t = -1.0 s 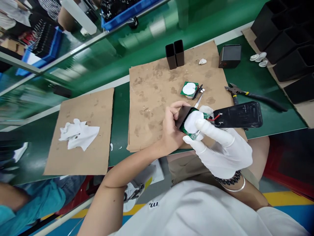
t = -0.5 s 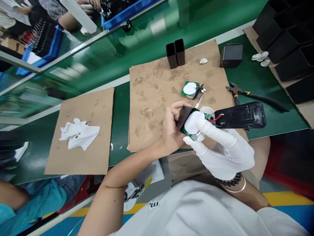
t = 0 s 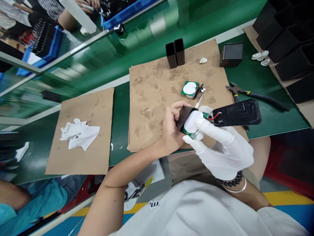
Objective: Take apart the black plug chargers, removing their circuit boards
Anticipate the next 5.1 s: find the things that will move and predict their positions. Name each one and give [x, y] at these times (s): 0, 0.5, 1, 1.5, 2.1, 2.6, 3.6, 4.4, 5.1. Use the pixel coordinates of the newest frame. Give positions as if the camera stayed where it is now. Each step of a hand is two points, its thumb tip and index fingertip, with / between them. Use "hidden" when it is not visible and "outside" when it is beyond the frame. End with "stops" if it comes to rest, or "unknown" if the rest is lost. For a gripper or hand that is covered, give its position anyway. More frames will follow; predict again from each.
black charger housing: [183, 117] [183, 118] [191, 120] [194, 116] [194, 122] [203, 126] [203, 125] [199, 124] [223, 117]
green circuit board with plug cap: [194, 124] [193, 123] [199, 119] [208, 119] [203, 122] hidden hidden hidden hidden
left hand: [197, 125]/[179, 123] [191, 121]/[178, 123] [204, 136]/[199, 106] [185, 117]/[201, 110] [199, 126]/[196, 115] [212, 134]/[201, 119] [207, 133]/[200, 117] [207, 135]/[198, 122] [207, 131]/[202, 112]
right hand: [187, 134]/[194, 117] [193, 130]/[192, 115] [196, 131]/[192, 113] [222, 115]/[215, 113] [211, 133]/[209, 120] [212, 126]/[207, 116] [203, 133]/[207, 122] [201, 127]/[199, 120] [228, 123]/[229, 113]

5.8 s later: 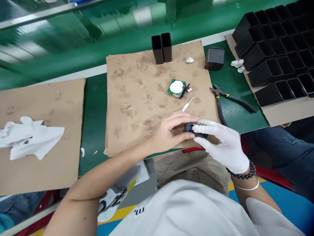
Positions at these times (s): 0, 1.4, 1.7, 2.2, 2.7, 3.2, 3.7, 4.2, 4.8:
black charger housing: [192, 129] [198, 120] [197, 125] [197, 125] [202, 120] [208, 119] [207, 113] [207, 113] [185, 121]
left hand: [196, 137]/[199, 123] [187, 118]/[183, 111] [195, 130]/[198, 121] [195, 128]/[195, 118] [187, 116]/[183, 109] [188, 116]/[183, 111] [188, 117]/[184, 111] [188, 118]/[185, 109] [193, 129]/[191, 110]
right hand: [194, 137]/[191, 129] [201, 128]/[197, 123] [201, 133]/[198, 130] [198, 131]/[197, 127] [203, 129]/[200, 124] [217, 117]/[212, 111] [213, 112]/[193, 111] [211, 116]/[190, 119] [203, 132]/[210, 114]

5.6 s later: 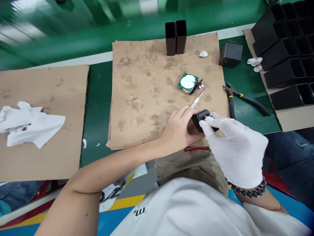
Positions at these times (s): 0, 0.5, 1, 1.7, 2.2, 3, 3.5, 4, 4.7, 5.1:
black charger housing: [200, 121] [199, 121] [223, 112] [236, 101] [226, 102] outside outside stops
black charger housing: [170, 39] [170, 39] [170, 39] [170, 39] [170, 39] [170, 39] [170, 39] [170, 39] [186, 75] [202, 123]
green circuit board with plug cap: hidden hidden hidden hidden hidden [209, 6] [184, 14] [224, 103] [296, 110] [307, 141]
left hand: [201, 131]/[199, 117] [196, 130]/[197, 119] [194, 128]/[198, 111] [195, 126]/[198, 111] [194, 126]/[198, 113] [195, 124]/[200, 113] [195, 124]/[201, 114] [193, 109]/[193, 102] [205, 95]/[191, 71] [207, 145]/[211, 112]
right hand: [205, 119]/[206, 124] [199, 124]/[199, 118] [212, 120]/[212, 113] [240, 96]/[221, 94] [234, 102]/[217, 99] outside outside [230, 104]/[202, 99] [265, 108]/[250, 83] [243, 140]/[290, 112]

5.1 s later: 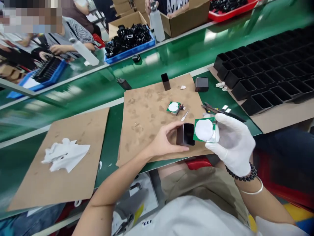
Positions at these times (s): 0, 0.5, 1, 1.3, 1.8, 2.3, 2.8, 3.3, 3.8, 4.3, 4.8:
black charger housing: [185, 134] [181, 136] [180, 136] [181, 137] [181, 139] [186, 140] [191, 143] [190, 133] [195, 130] [195, 135] [193, 134]
green circuit board with plug cap: [205, 130] [193, 136] [192, 136] [192, 137] [192, 138] [190, 135] [191, 141] hidden hidden hidden hidden
left hand: [189, 151]/[188, 125] [188, 149]/[193, 122] [190, 153]/[193, 123] [190, 153]/[193, 124] [187, 154]/[192, 126] [192, 155]/[191, 130] [195, 160]/[195, 136] [190, 138]/[191, 126] [187, 137]/[185, 121] [193, 138]/[195, 127] [186, 131]/[195, 124]
right hand: [202, 140]/[215, 117] [193, 148]/[203, 131] unknown

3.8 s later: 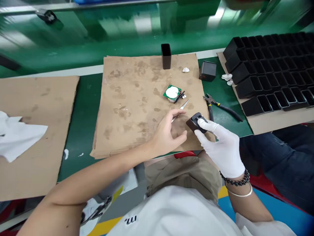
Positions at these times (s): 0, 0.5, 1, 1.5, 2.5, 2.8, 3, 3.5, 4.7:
black charger housing: [195, 123] [194, 128] [192, 126] [190, 122] [189, 130] [190, 123] [190, 125] [197, 113] [183, 32]
left hand: [186, 130]/[187, 112] [193, 133]/[197, 120] [188, 124]/[198, 117] [180, 114]/[188, 109] [182, 116]/[185, 114] [179, 113]/[181, 112] [180, 116]/[182, 114] [179, 116]/[182, 114] [182, 123]/[189, 120]
right hand: [199, 129]/[198, 121] [193, 136]/[195, 118] [192, 133]/[188, 123] [196, 127]/[192, 121] [196, 137]/[189, 128] [197, 129]/[193, 121] [195, 131]/[188, 120] [208, 110]/[193, 112] [185, 35]/[189, 21]

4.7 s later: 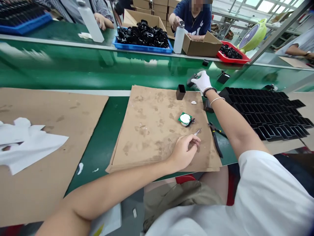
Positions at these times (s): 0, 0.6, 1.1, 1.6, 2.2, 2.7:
black charger housing: [192, 81] [151, 82] stops
black charger housing: [181, 92] [179, 92] [196, 143] [208, 180] stops
green circuit board with plug cap: [185, 119] [185, 119] [185, 119] [187, 119] [175, 125] [174, 120]
left hand: [194, 146]/[200, 144] [195, 145]/[201, 145] [205, 149]/[194, 126] [205, 182]/[219, 169] [204, 181]/[218, 169] [205, 179]/[217, 167]
right hand: [193, 82]/[196, 75] [179, 98]/[173, 84] [202, 145]/[186, 125] [188, 125]/[185, 114] [177, 119]/[167, 109] [174, 124]/[171, 119]

